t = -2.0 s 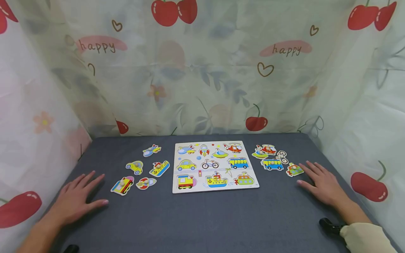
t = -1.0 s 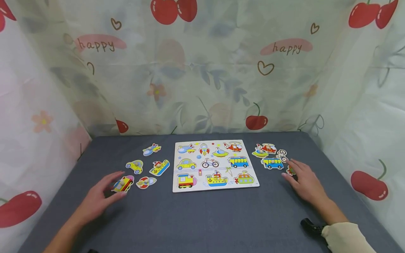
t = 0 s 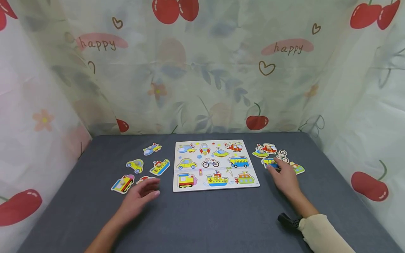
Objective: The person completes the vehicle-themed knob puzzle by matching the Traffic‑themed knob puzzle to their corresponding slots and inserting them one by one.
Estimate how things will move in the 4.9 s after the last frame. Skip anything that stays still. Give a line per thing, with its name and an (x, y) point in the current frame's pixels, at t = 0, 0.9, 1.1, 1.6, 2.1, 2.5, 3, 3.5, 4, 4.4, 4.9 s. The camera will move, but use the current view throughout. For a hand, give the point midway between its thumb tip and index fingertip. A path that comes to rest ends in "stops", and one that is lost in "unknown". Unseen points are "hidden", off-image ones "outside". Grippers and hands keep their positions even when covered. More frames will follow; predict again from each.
blue and yellow bus puzzle piece: (272, 163) (272, 163) (272, 164) (272, 164) (271, 165) (266, 164) (259, 163) (250, 161) (243, 162) stops
left hand: (162, 184) (180, 180) stops
right hand: (269, 160) (269, 161) (269, 161) (271, 160) (270, 161) (265, 160) (257, 159) (248, 158) (243, 158) (240, 158) (238, 158)

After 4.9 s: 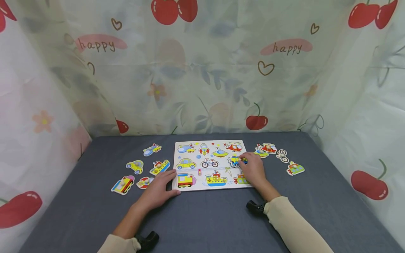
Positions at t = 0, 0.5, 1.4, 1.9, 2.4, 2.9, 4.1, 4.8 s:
right hand: (237, 158) (236, 158) (236, 159) (236, 158) (242, 155) (245, 152) (254, 150) (258, 149)

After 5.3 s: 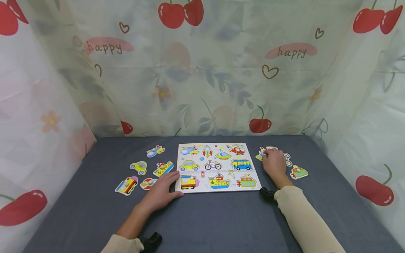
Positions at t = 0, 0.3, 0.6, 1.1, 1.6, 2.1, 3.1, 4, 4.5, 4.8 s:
yellow UFO puzzle piece: (262, 155) (262, 156) (260, 154) (256, 152) (248, 149) (239, 151) (224, 155) stops
right hand: (263, 153) (262, 152) (261, 151) (256, 150) (249, 146) (239, 147) (224, 150) stops

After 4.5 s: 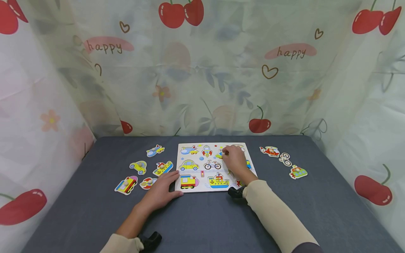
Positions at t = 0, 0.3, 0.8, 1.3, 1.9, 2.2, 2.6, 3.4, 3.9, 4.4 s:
right hand: (222, 152) (223, 152) (232, 151) (240, 147) (249, 147) (253, 147) (256, 147) (264, 150) (267, 151) (268, 153)

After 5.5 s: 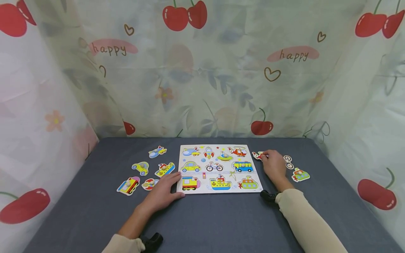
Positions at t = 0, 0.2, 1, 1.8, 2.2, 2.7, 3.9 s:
red helicopter puzzle piece: (261, 155) (259, 155) (250, 152) (241, 151) (239, 150) stops
right hand: (262, 154) (259, 153) (250, 151) (241, 150) (239, 149) stops

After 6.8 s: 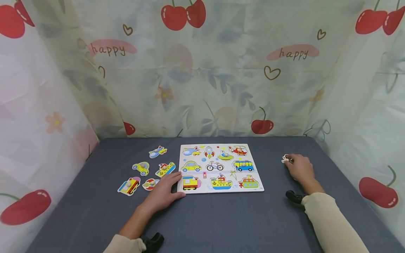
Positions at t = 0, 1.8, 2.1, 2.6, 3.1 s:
white bicycle puzzle piece: (287, 160) (275, 162) (270, 163) (263, 165) (256, 167)
right hand: (283, 157) (272, 160) (268, 161) (261, 162) (253, 163)

